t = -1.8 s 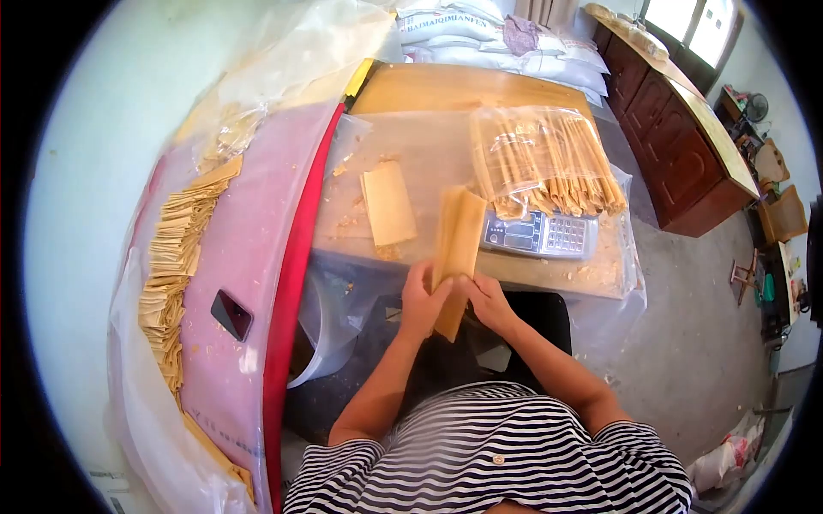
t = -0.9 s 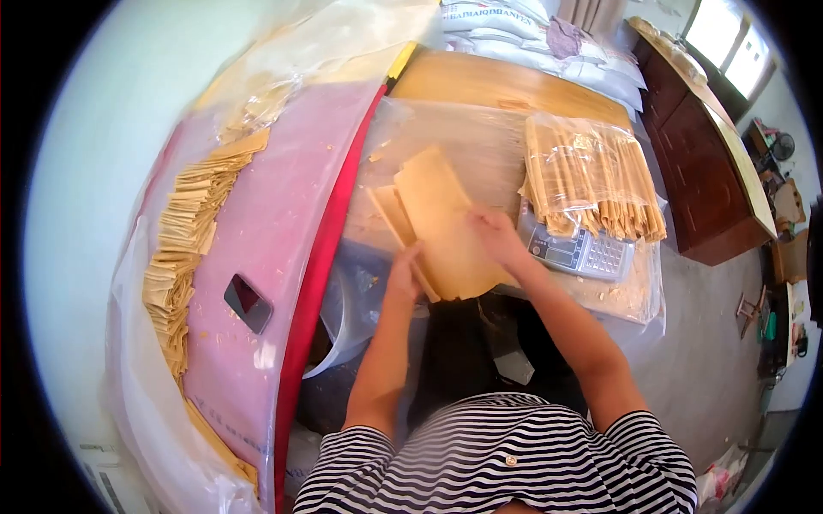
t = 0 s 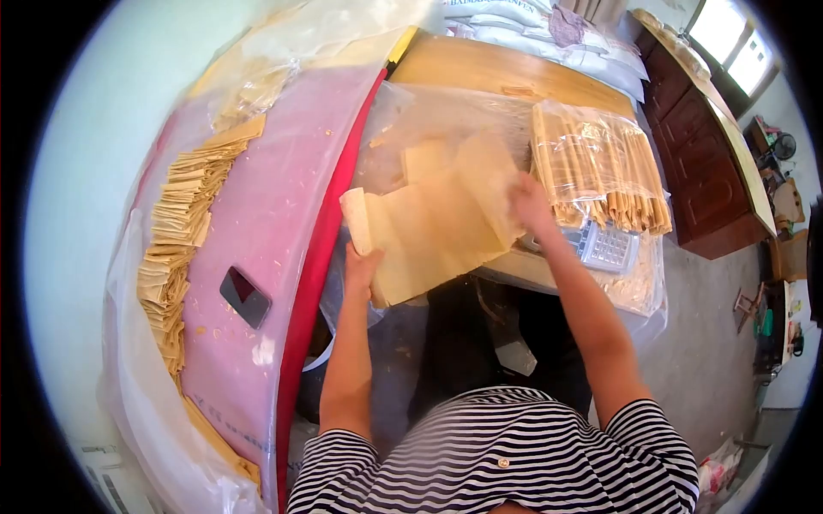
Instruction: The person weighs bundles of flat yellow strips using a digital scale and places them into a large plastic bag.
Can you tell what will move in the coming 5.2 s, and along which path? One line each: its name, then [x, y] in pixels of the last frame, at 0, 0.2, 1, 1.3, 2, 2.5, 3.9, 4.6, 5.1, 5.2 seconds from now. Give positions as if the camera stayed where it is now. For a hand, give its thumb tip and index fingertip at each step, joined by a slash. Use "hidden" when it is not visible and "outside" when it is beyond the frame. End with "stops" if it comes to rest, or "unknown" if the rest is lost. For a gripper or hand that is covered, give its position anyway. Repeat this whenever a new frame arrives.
large folded yellow sheet: [435, 229] [450, 221] [450, 216] [457, 227] [440, 226] [432, 223] [423, 227] [427, 234] [448, 228] [480, 206]
narrow torn piece of yellow sheet: hidden hidden hidden hidden [498, 230] [552, 61] [442, 149] stops
wide torn piece of yellow sheet: hidden hidden hidden hidden hidden [487, 246] [497, 174] [505, 164] stops
left hand: [384, 250]/[367, 235] [379, 241]/[353, 222] [369, 197]/[355, 167] [429, 166]/[427, 128] [445, 262]/[449, 241] [462, 271]/[452, 235] [432, 279]/[445, 253] [407, 271]/[405, 250] [422, 238]/[424, 220] [450, 214]/[451, 190]
right hand: [507, 196]/[504, 194] [536, 187]/[532, 171] [545, 196]/[540, 180] [520, 247]/[517, 227] [499, 231]/[491, 231] [541, 63]/[536, 68] [516, 148]/[516, 158] [465, 249]/[467, 260] [473, 247]/[467, 246] [498, 232]/[479, 225]

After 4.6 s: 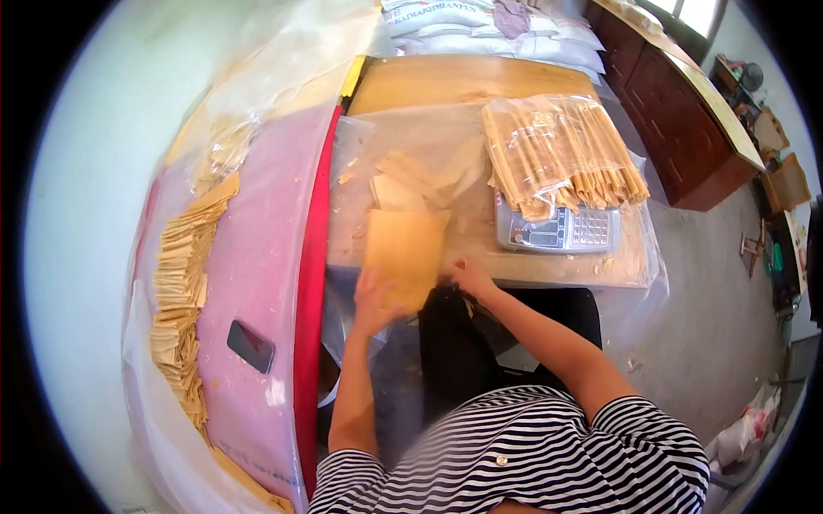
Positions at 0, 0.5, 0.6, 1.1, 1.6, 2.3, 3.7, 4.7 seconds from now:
large folded yellow sheet: [404, 257] [420, 248] [440, 222] [567, 154] [572, 165] [568, 164] [569, 177] [565, 296]
left hand: [392, 295]/[386, 276] [394, 263]/[394, 245] [408, 238]/[407, 213] [526, 179]/[515, 165] [521, 166]/[509, 151] [532, 168]/[517, 152] [561, 158]/[546, 147] [551, 257]/[555, 242]
right hand: [443, 263]/[449, 273] [449, 261]/[445, 260] [464, 242]/[447, 239] [614, 177]/[616, 167] [629, 204]/[623, 203] [626, 204]/[619, 203] [579, 226]/[571, 223] [581, 277]/[577, 253]

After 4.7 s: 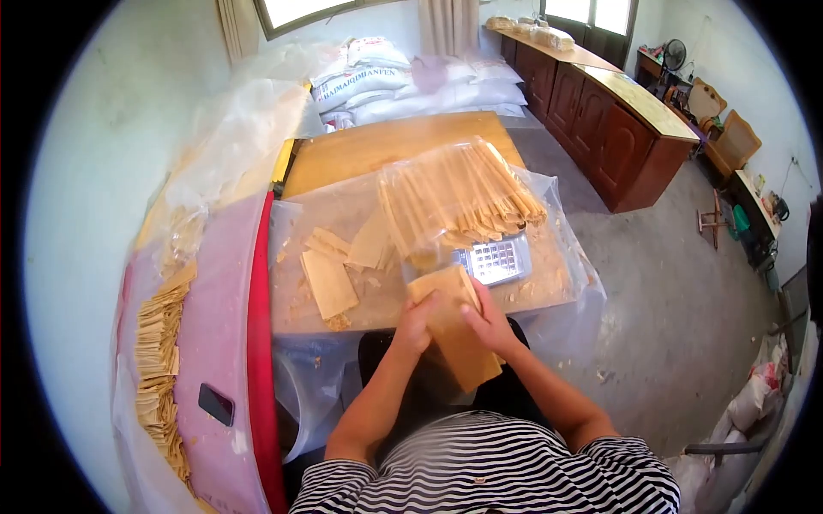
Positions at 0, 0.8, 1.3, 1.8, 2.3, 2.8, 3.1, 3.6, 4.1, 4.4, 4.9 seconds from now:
large folded yellow sheet: [457, 328] [464, 345] [465, 338] [495, 315] [520, 311] [509, 305] [507, 291] [509, 268] [492, 231] [484, 273] hidden
clear plastic bag of yellow strips: [458, 199] [458, 199] [458, 199] [458, 199] [465, 194] [470, 190] [468, 189] [467, 186] [469, 184] [469, 181] [458, 181]
left hand: [436, 296]/[440, 282] [419, 300]/[446, 296] [426, 293]/[455, 290] [481, 264]/[487, 260] [459, 218]/[457, 213] [470, 220]/[479, 211] [467, 214]/[473, 212] [464, 217]/[473, 211] [485, 222]/[487, 217] [502, 215]/[497, 209] [499, 217]/[492, 199]
right hand: [465, 307]/[461, 287] [476, 301]/[465, 307] [482, 296]/[465, 296] [502, 296]/[497, 285] [531, 293]/[527, 284] [516, 289]/[517, 279] [511, 280]/[512, 273] [511, 260]/[515, 249] [497, 247]/[502, 234] [478, 223]/[483, 213] [465, 203]/[468, 201]

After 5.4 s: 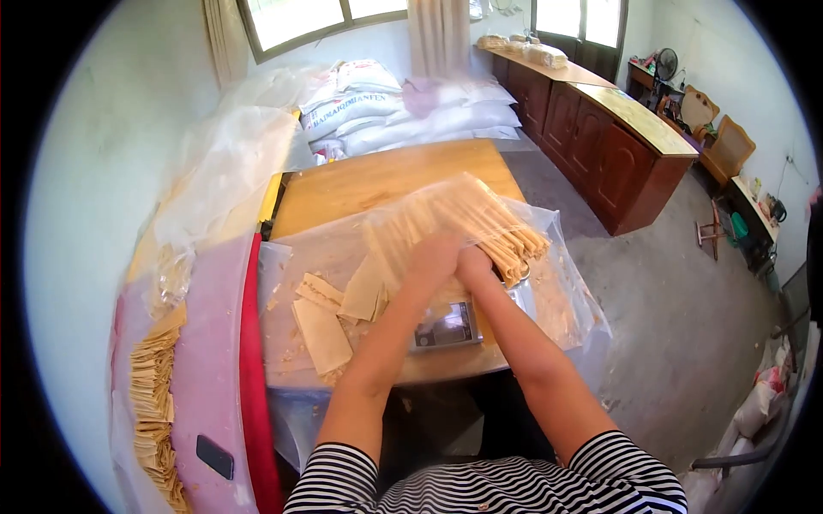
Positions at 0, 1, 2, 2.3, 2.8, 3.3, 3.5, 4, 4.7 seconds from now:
clear plastic bag of yellow strips: [453, 229] [443, 235] [444, 242] [446, 249] [382, 235] [273, 310] [290, 321] [287, 327] [296, 329]
left hand: [449, 249]/[450, 242] [458, 264]/[458, 258] [467, 314]/[466, 315] [469, 324]/[472, 327] [247, 204]/[250, 204] [157, 255]/[158, 241] [205, 288]/[203, 277] [189, 266]/[190, 258] [205, 299]/[206, 291]
right hand: [454, 255]/[455, 250] [477, 294]/[474, 269] [536, 229]/[534, 228] [532, 213]/[524, 210] [489, 110]/[478, 95] [312, 169]/[309, 153] [340, 225]/[339, 219] [339, 221]/[332, 214] [305, 320]/[294, 291]

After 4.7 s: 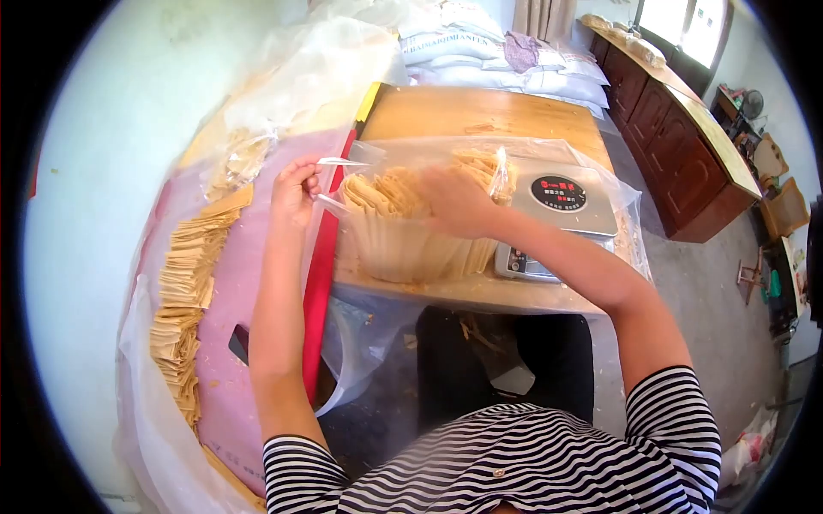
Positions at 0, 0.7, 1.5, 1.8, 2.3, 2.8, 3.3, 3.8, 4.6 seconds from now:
clear plastic bag of yellow strips: [417, 216] [417, 221] [412, 218] [417, 226] [531, 348] [614, 440] [566, 411] [570, 404] [563, 397]
left hand: [315, 165]/[318, 159] [316, 170]/[318, 164] [300, 185]/[301, 178] [335, 175]/[338, 162] [379, 265]/[385, 224] [470, 498]/[490, 496] [583, 359]/[589, 343] [603, 339]/[602, 347] [586, 353]/[591, 343]
right hand: [426, 210]/[419, 180] [411, 219]/[395, 182] [474, 157]/[474, 138] [472, 156]/[460, 143] [636, 318]/[624, 315] [671, 422]/[688, 369] [659, 432]/[672, 380] [650, 442]/[659, 382] [674, 289]/[643, 275]

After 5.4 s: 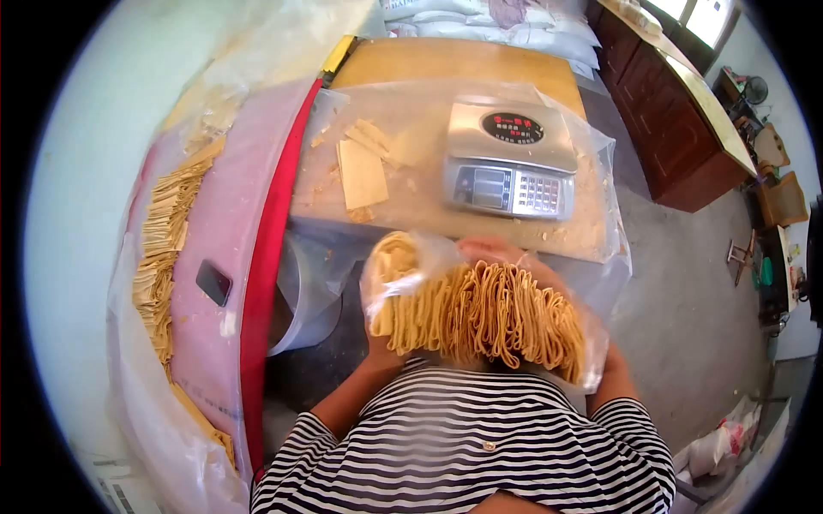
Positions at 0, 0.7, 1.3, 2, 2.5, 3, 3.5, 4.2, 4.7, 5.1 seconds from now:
clear plastic bag of yellow strips: [476, 312] [509, 324] [541, 335] [494, 331] [366, 210] [347, 151] [351, 163] stops
left hand: [411, 319]/[397, 288] [442, 279]/[423, 251] [404, 247]/[394, 240] [332, 226]/[353, 230] [226, 123]/[244, 119] [320, 106]/[335, 93] [349, 118]/[357, 107] [337, 117]/[339, 116] [331, 112]/[335, 109] [337, 114]/[344, 97]
right hand: [478, 259]/[458, 261] [486, 273]/[471, 266] [631, 419]/[614, 348] [631, 312]/[636, 303] [468, 105]/[451, 100] [359, 97]/[359, 82] [332, 107]/[319, 82] [338, 127]/[331, 92] [342, 118]/[336, 90] [331, 117]/[328, 80]

